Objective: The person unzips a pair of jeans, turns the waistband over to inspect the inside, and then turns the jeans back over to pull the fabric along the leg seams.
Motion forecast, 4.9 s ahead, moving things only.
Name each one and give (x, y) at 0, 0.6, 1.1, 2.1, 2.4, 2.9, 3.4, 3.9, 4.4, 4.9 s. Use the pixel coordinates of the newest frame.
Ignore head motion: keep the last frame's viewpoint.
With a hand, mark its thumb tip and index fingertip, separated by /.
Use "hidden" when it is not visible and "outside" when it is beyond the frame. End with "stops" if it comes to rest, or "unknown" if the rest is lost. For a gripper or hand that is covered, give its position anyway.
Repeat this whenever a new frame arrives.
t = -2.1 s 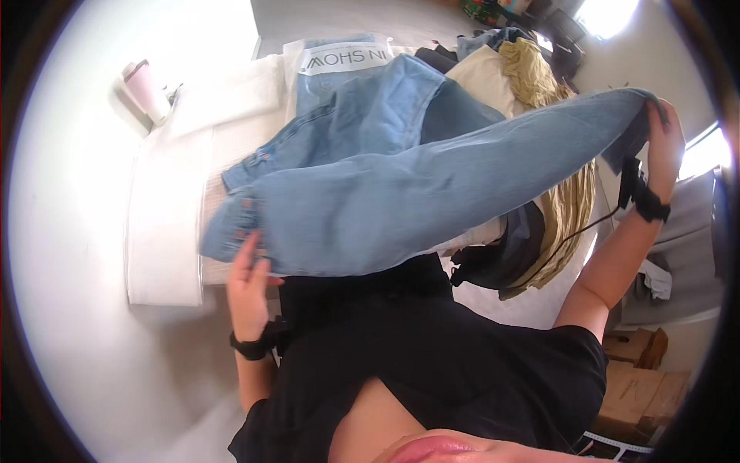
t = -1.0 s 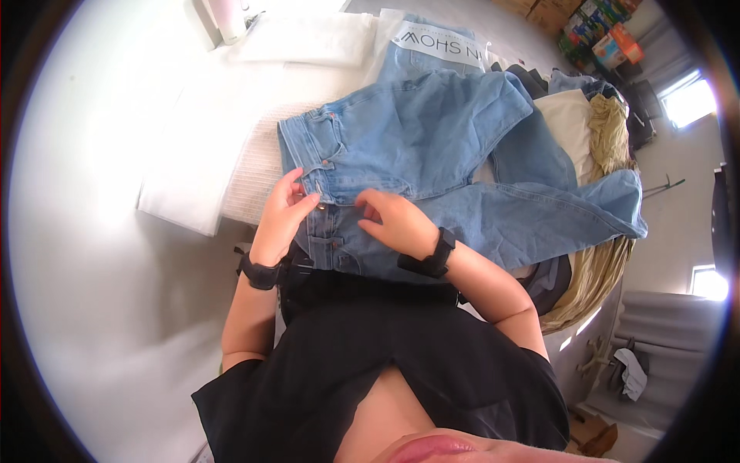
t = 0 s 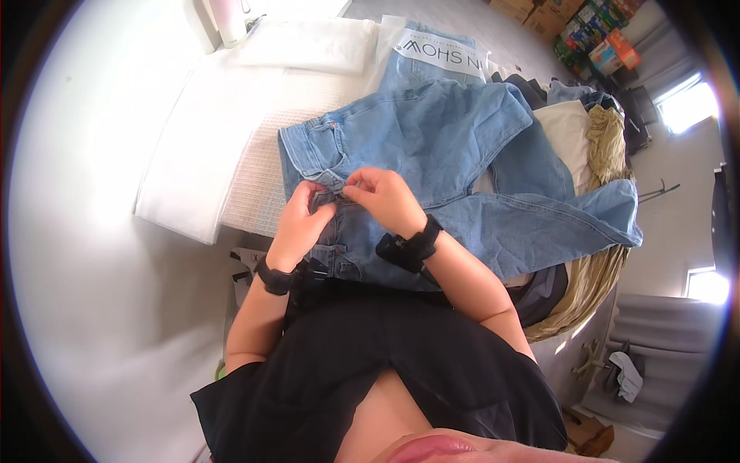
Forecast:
light blue jeans: (419, 185) (416, 182) (418, 188) (425, 183) (425, 178) (431, 182) (437, 181) (441, 211) (447, 194) (449, 201)
left hand: (333, 198)/(330, 185) (343, 185)/(345, 183) (335, 187)/(342, 183) (343, 194)/(341, 188) (342, 194)/(340, 190) (338, 192)/(340, 187) (333, 188)/(335, 174) (362, 130)/(365, 99) (402, 112)/(404, 98) (376, 92)/(389, 88)
right hand: (352, 188)/(356, 184) (373, 205)/(373, 188) (354, 206)/(364, 196) (378, 203)/(385, 205) (403, 203)/(408, 205) (408, 205)/(406, 207) (373, 191)/(371, 168) (450, 119)/(439, 116) (491, 124)/(485, 119) (478, 135)/(475, 124)

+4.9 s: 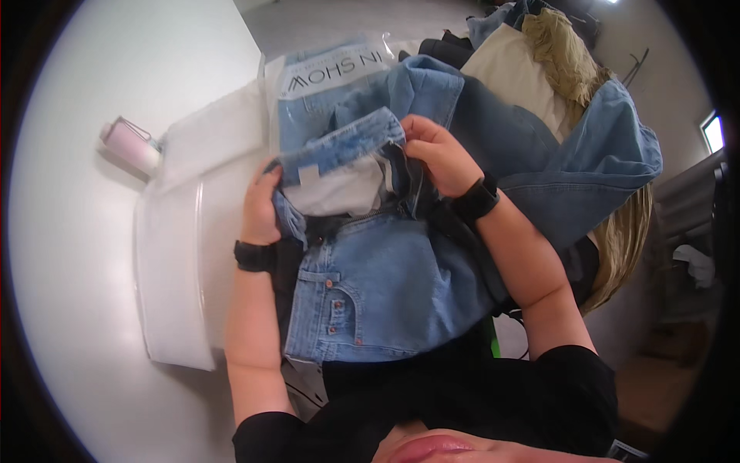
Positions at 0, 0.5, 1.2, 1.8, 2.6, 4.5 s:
left hand: (275, 165)/(289, 150) (292, 159)/(299, 149) (286, 156)/(299, 148) (307, 188)/(304, 167) (323, 179)/(328, 175) (323, 192)/(309, 151)
right hand: (404, 144)/(393, 134) (408, 143)/(398, 136) (400, 129)/(398, 127) (408, 136)/(403, 120) (402, 138)/(393, 126) (404, 139)/(394, 127)

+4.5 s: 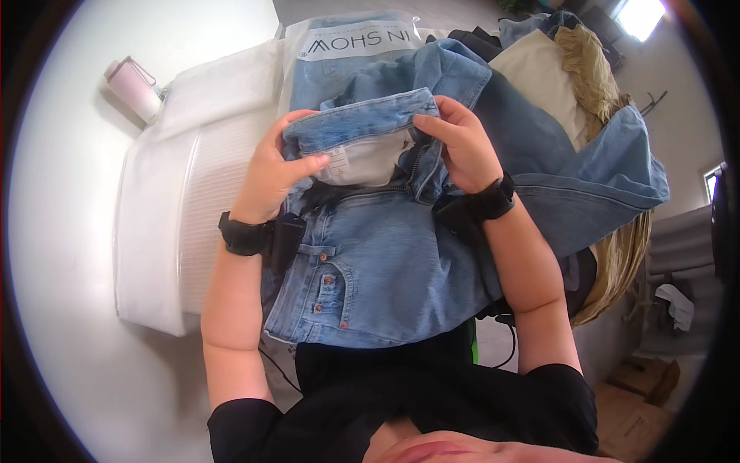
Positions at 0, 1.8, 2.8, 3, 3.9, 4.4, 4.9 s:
light blue jeans: (410, 229) (410, 235) (434, 194) (422, 196) (427, 205) (415, 207) (413, 209)
left hand: (330, 155)/(321, 110) (343, 167)/(334, 129) (220, 37)/(231, 35) (236, 32)/(247, 37) (294, 63)/(315, 58) (296, 63)/(324, 75) (339, 105)/(339, 80)
right hand: (423, 115)/(414, 102) (403, 133)/(405, 125) (478, 77)/(475, 75) (456, 70)/(458, 54) (434, 82)/(439, 61) (416, 113)/(418, 65) (422, 57)/(435, 44)

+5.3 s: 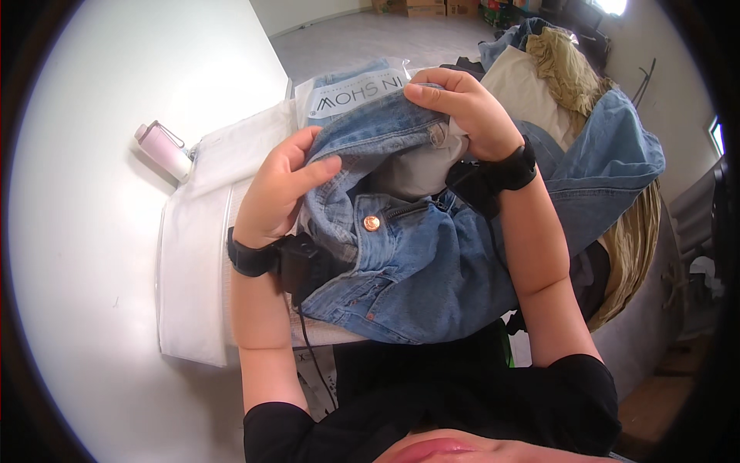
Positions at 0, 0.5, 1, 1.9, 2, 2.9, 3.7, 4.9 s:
light blue jeans: (419, 231) (420, 231) (420, 231) (424, 223) (424, 223) (424, 229) (435, 220) (407, 213)
left hand: (336, 147)/(347, 133) (345, 152)/(349, 139) (351, 154)/(353, 145) (341, 145)/(341, 127) (338, 140)/(342, 126) (360, 155)/(350, 147) (353, 181)/(342, 144) (263, 152)/(248, 100)
right hand: (413, 87)/(400, 95) (403, 102)/(400, 108) (387, 149)/(382, 111) (421, 71)/(425, 70) (423, 69)/(428, 69) (400, 131)/(388, 92) (448, 76)/(459, 64) (400, 96)/(397, 80)

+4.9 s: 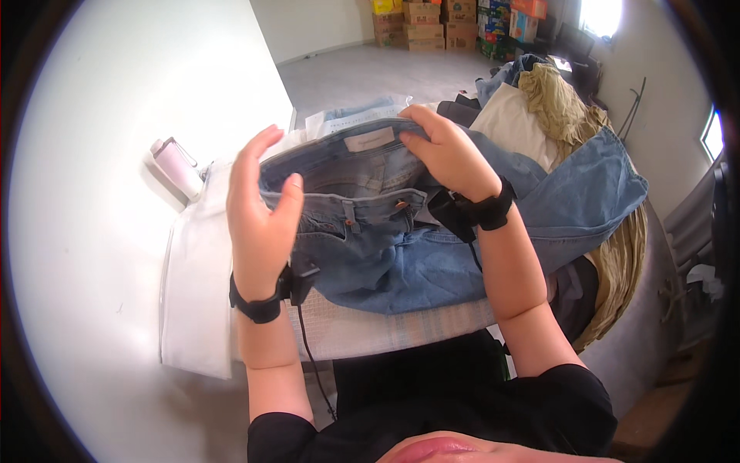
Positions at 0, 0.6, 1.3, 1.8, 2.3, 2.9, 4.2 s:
light blue jeans: (410, 237) (406, 252) (408, 252) (411, 252) (413, 251) (415, 255) (401, 186)
left hand: (288, 177)/(278, 130) (342, 183)/(330, 184) (349, 184)/(333, 185) (311, 178)/(290, 149) (281, 183)/(295, 151) (294, 182)/(302, 148) (284, 168)/(298, 144)
right hand: (407, 134)/(404, 119) (372, 179)/(377, 156) (381, 167)/(384, 153) (390, 169)/(395, 148) (405, 146)/(411, 117) (393, 162)/(399, 150) (383, 246)/(377, 242)

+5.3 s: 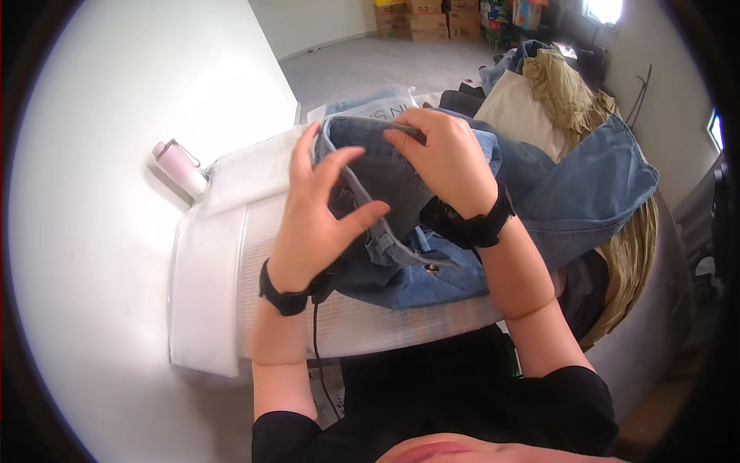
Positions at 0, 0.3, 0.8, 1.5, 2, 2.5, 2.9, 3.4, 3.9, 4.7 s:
light blue jeans: (422, 237) (422, 225) (426, 222) (425, 227) (411, 235) (411, 235) (429, 206) (426, 226) (435, 227) (413, 243)
left hand: (388, 204)/(356, 150) (375, 195)/(349, 169) (316, 184)/(337, 152) (325, 150)/(342, 143) (289, 140)/(319, 132) (323, 139)/(356, 161) (338, 161)/(355, 156) (341, 173)/(352, 158) (350, 228)/(361, 211) (312, 176)/(295, 150)
right hand: (397, 133)/(406, 127) (431, 106)/(436, 102) (452, 100)/(452, 107) (419, 118)/(429, 122) (385, 179)/(376, 135) (388, 147)/(388, 132) (356, 237)/(341, 209) (439, 140)/(430, 125) (436, 163)/(418, 130) (378, 181)/(354, 167)

